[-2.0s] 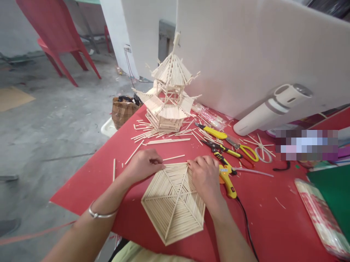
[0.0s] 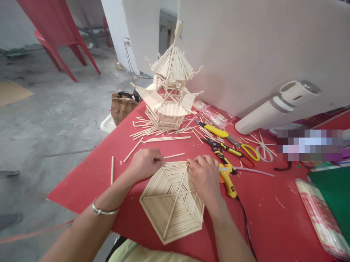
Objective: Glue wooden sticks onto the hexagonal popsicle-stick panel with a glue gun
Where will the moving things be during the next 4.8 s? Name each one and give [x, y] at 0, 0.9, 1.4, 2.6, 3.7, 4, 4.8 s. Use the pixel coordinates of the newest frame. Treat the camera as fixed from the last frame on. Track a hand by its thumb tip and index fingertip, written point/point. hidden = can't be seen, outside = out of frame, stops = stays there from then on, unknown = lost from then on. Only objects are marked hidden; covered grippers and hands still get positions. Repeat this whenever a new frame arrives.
left hand: [160, 162]/[162, 165] [161, 161]/[162, 166] [162, 161]/[162, 165] [157, 153]/[157, 157] [156, 147]/[156, 149] [172, 156]/[173, 154] [174, 160]/[174, 162]
right hand: [190, 163]/[187, 162] [190, 163]/[188, 162] [191, 163]/[188, 163] [191, 164]/[188, 161] [193, 210]/[190, 203] [152, 255]/[154, 233] [160, 254]/[158, 252]

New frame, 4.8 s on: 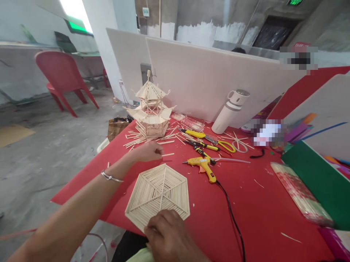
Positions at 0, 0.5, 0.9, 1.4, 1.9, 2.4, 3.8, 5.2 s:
hexagonal wooden stick panel: [159, 196] [161, 196] [166, 191] [170, 195] [170, 198] stops
thin wooden stick: [165, 155] [150, 161] [143, 160] [151, 154] [162, 155] [168, 161] [167, 166] [168, 166]
left hand: [158, 157]/[159, 159] [150, 165]/[148, 166] [143, 165]/[142, 165] [149, 157]/[148, 158] [157, 157]/[158, 160] [164, 162]/[163, 165] [166, 165]/[162, 168] [165, 166]/[164, 168]
right hand: [150, 237]/[147, 233] [160, 234]/[150, 234] [176, 224]/[163, 223] [184, 224]/[174, 227] [188, 203]/[183, 197] [181, 167]/[177, 164] [185, 169]/[181, 167] [207, 168]/[205, 164]

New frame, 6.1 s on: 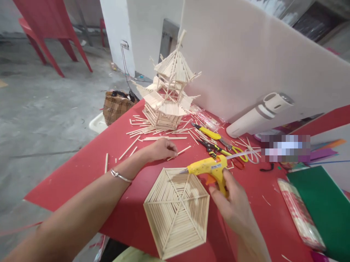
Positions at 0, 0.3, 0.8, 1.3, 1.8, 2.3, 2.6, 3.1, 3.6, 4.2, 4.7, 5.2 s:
yellow hot glue gun: [212, 168] [192, 163] [188, 162] [187, 162] [186, 162] [189, 162] [192, 162] [197, 162] [205, 163] [213, 164] stops
right hand: [210, 184]/[212, 178] [191, 171]/[198, 173] [195, 170]/[197, 169] [195, 169]/[196, 168] [196, 169]/[196, 170] [198, 169]/[199, 169] [200, 170]/[201, 169] [205, 170]/[206, 168] [212, 171]/[213, 168] [219, 172]/[221, 171] [221, 173]/[223, 170] [217, 173]/[221, 170]

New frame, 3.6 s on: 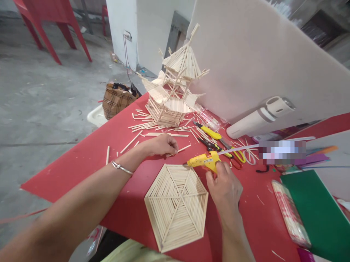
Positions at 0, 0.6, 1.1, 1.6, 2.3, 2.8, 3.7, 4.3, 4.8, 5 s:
yellow hot glue gun: [207, 161] [214, 162] [216, 163] [216, 162] [224, 175] [231, 181] stops
thin wooden stick: [179, 151] [179, 150] [179, 150] [179, 151] [182, 160] [180, 163] stops
left hand: [176, 155]/[177, 155] [175, 154]/[177, 155] [176, 155]/[177, 156] [176, 154]/[177, 155] [178, 161]/[178, 164] [175, 161]/[175, 165] [177, 163]/[175, 165] [177, 161]/[173, 165] [172, 163]/[173, 167] [170, 164]/[170, 166]
right hand: [212, 169]/[213, 166] [219, 170]/[221, 169] [221, 171]/[222, 169] [217, 171]/[221, 169] [229, 174]/[232, 172] [210, 171]/[209, 168] [203, 173]/[197, 163] [196, 170]/[190, 164] stops

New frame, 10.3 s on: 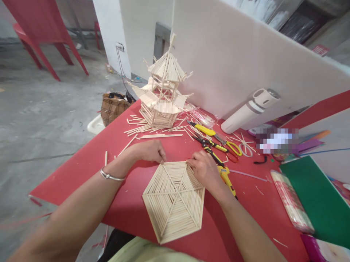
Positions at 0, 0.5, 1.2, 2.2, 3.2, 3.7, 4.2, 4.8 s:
left hand: [161, 163]/[165, 166] [162, 164]/[165, 166] [162, 164]/[165, 165] [161, 163]/[165, 165] [170, 157]/[160, 159] [164, 157]/[154, 160] [161, 180]/[149, 183] [164, 186]/[153, 188]
right hand: [191, 163]/[186, 164] [191, 162]/[187, 164] [191, 163]/[187, 165] [191, 162]/[188, 166] [199, 183]/[196, 185] [203, 207]/[209, 218] [202, 203]/[201, 211] [206, 205]/[205, 214]

